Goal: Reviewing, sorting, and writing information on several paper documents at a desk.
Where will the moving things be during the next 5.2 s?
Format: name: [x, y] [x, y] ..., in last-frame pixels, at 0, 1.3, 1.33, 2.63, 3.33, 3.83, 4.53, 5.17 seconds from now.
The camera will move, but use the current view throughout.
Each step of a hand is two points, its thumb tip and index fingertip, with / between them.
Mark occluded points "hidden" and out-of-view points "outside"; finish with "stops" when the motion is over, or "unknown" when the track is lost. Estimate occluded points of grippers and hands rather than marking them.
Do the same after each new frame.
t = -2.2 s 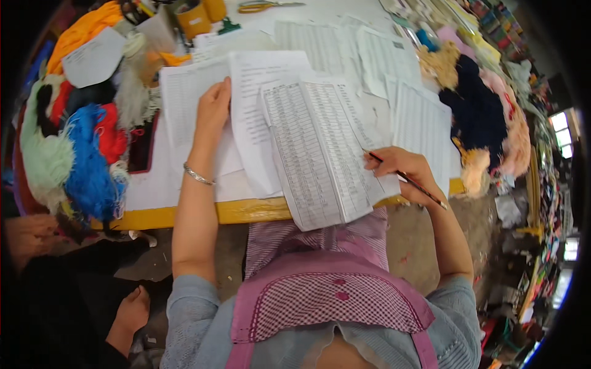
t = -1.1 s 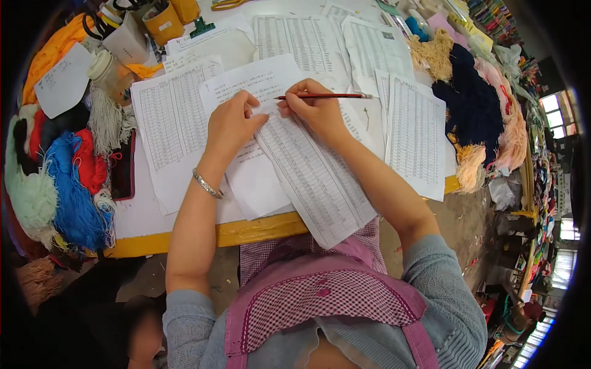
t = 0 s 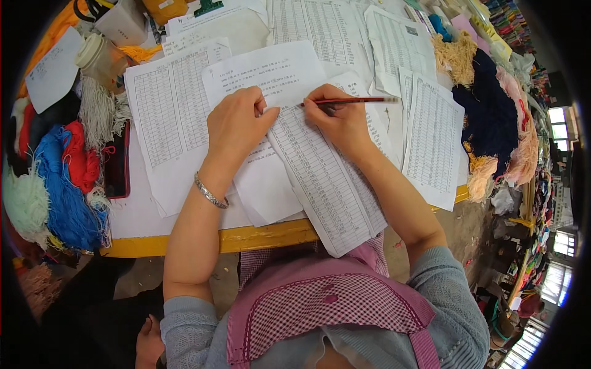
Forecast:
red pencil: [351, 101] [370, 98] [375, 99] [188, 242] [370, 188] [367, 142] [362, 151] [352, 157]
creased sheet with printed tables: [325, 173] [327, 170] [329, 170] [49, 249] hidden hidden hidden hidden
white sheet with lines of text: [268, 129] [268, 129] [268, 129] [268, 129] [301, 136] [300, 131] [297, 133] [295, 133]
left hand: [272, 112]/[256, 117] [268, 111]/[259, 112] [268, 110]/[260, 110] [44, 254]/[38, 230] [241, 85]/[225, 73] [243, 104]/[237, 101] [250, 119]/[240, 108] [251, 121]/[240, 111]
right hand: [307, 104]/[310, 102] [333, 79]/[331, 72] [340, 73]/[337, 64] [128, 253]/[119, 232] [342, 172]/[338, 163] [331, 129]/[328, 123] [326, 138]/[326, 133] [314, 147]/[315, 141]

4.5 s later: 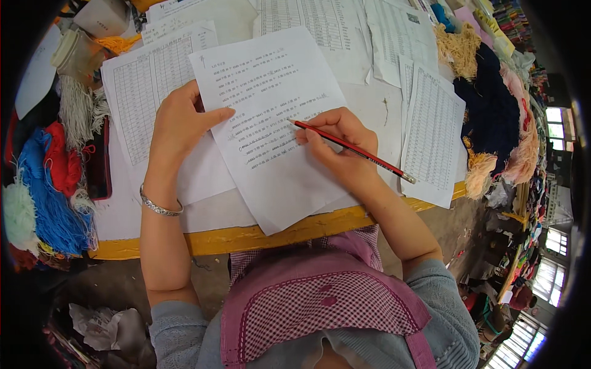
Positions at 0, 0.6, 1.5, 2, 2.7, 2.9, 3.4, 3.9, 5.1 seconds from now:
red pencil: [353, 149] [340, 155] [361, 148] [361, 142] [363, 143] [362, 146] [373, 140] [375, 136] [354, 118]
white sheet with lines of text: [277, 127] [275, 128] [276, 127] [276, 126] [277, 126] [275, 127] [276, 125] [274, 119] [280, 114]
left hand: [227, 112]/[217, 100] [227, 114]/[217, 103] [222, 117]/[219, 100] [225, 115]/[219, 102] [225, 115]/[219, 101] [226, 114]/[219, 101] [224, 113]/[217, 101] [215, 99]/[213, 97] [214, 94]/[212, 95]
right hand: [312, 133]/[311, 127] [297, 143]/[298, 137] [320, 131]/[322, 128] [315, 130]/[320, 126] [319, 129]/[322, 126] [321, 130]/[322, 128] [331, 121]/[333, 119] [360, 100]/[354, 89] [323, 125]/[353, 77]

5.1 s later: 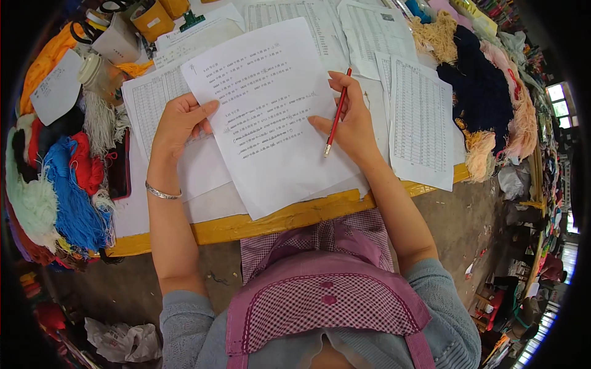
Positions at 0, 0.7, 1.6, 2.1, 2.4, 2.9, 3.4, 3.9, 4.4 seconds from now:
right hand: [312, 122]/[332, 77] [311, 123]/[330, 76] [307, 125]/[330, 75] [308, 125]/[330, 74] [308, 125]/[330, 75] [311, 125]/[330, 76] [310, 120]/[325, 90] stops

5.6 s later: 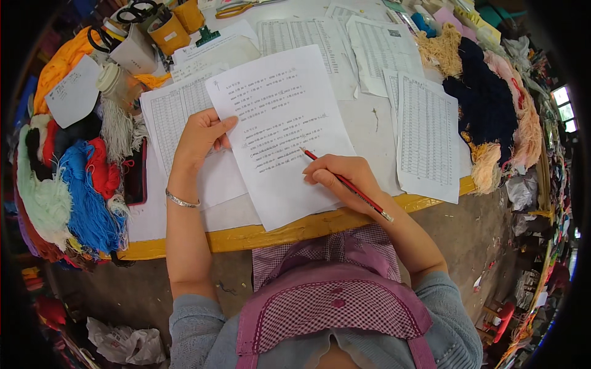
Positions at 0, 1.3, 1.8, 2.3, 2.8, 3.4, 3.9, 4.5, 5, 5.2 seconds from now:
red pencil: [348, 184] [370, 154] [374, 153] [372, 129] [288, 125] [291, 143] [308, 143] [245, 45] [261, 39] [263, 39]
white sheet with lines of text: [286, 135] [290, 136] [291, 137] [339, 132] stops
loose stack of printed table forms: [177, 137] [177, 137] [177, 137] [197, 140] [221, 137] [225, 123] [217, 137] [206, 156] [204, 143] [202, 138]
papers bound with a green clip: [212, 46] [212, 46] [212, 46] [212, 46] [212, 46] [212, 46] [212, 46] [213, 78] [225, 60] [224, 56]
left hand: [235, 120]/[236, 122] [239, 121]/[239, 125] [235, 120]/[236, 123] [167, 141]/[151, 135] [182, 137]/[179, 136] [206, 109]/[195, 100] [185, 126]/[178, 119] [178, 152]/[169, 142] [175, 148]/[170, 142] [175, 140]/[171, 134]
right hand: [316, 174]/[310, 174] [342, 143]/[355, 122] [348, 144]/[361, 120] [341, 110]/[346, 90] [265, 130]/[266, 107] [269, 147]/[268, 122] [288, 148]/[287, 125] [233, 48]/[249, 50] [243, 32]/[245, 36] [247, 30]/[246, 34]

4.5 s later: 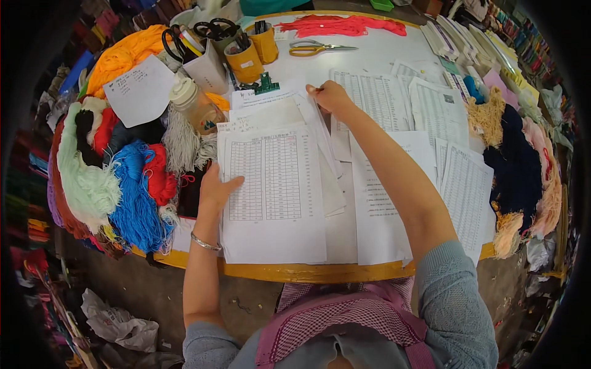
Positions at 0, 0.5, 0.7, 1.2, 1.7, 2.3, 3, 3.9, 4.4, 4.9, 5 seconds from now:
red pencil: [316, 89] [334, 90] [337, 92] [369, 81] [328, 94] [348, 98] [349, 85] [309, 144] [315, 118] [372, 109] [387, 108]
loose stack of printed table forms: [271, 192] [271, 180] [272, 176] [284, 174] [284, 164] [286, 179] [280, 181] [281, 220] [264, 209] [228, 197] [230, 195]
papers bound with a green clip: [282, 115] [297, 102] [298, 99] [317, 101] [276, 81] [279, 94] [282, 89] [280, 120] [283, 126] [322, 105] [332, 102]
left hand: [238, 179]/[230, 166] [236, 173]/[231, 166] [238, 167]/[234, 160] [253, 164]/[250, 154] [257, 157]/[251, 143] [255, 166]/[233, 137] [248, 169]/[228, 143] [251, 208]/[252, 186] [231, 201]/[232, 192] [195, 193]/[194, 188] [195, 190]/[192, 183]
right hand: [305, 91]/[318, 95] [318, 80]/[319, 83] [324, 79]/[322, 82] [332, 75]/[323, 72] [317, 75]/[317, 73] [304, 104]/[314, 79] [317, 78]/[333, 56] [296, 152]/[296, 140] [305, 124]/[314, 124] [358, 101]/[357, 92] [371, 99]/[369, 90]

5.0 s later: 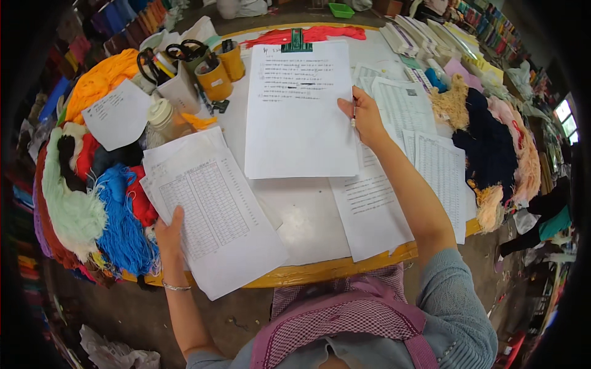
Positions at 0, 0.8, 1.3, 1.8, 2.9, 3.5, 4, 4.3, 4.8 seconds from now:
red pencil: [354, 109] [344, 138] [338, 157] [341, 159] [342, 161] [344, 162] [343, 162] [344, 161] [358, 142]
papers bound with a green clip: [301, 109] [284, 144] [287, 157] stops
left hand: [178, 208]/[175, 202] [245, 152]/[244, 139] [250, 157]/[249, 149] [249, 157]/[248, 148] [243, 156]/[246, 148] [240, 155]/[245, 148] [239, 154]/[245, 148] [249, 160]/[243, 144] [250, 161]/[246, 144]
right hand: [338, 102]/[335, 93] [323, 130]/[319, 122] [323, 151]/[323, 136] [324, 153]/[325, 137] [324, 156]/[324, 143] [324, 156]/[327, 142] [323, 158]/[327, 142] [324, 159]/[326, 143] [345, 143]/[350, 130]

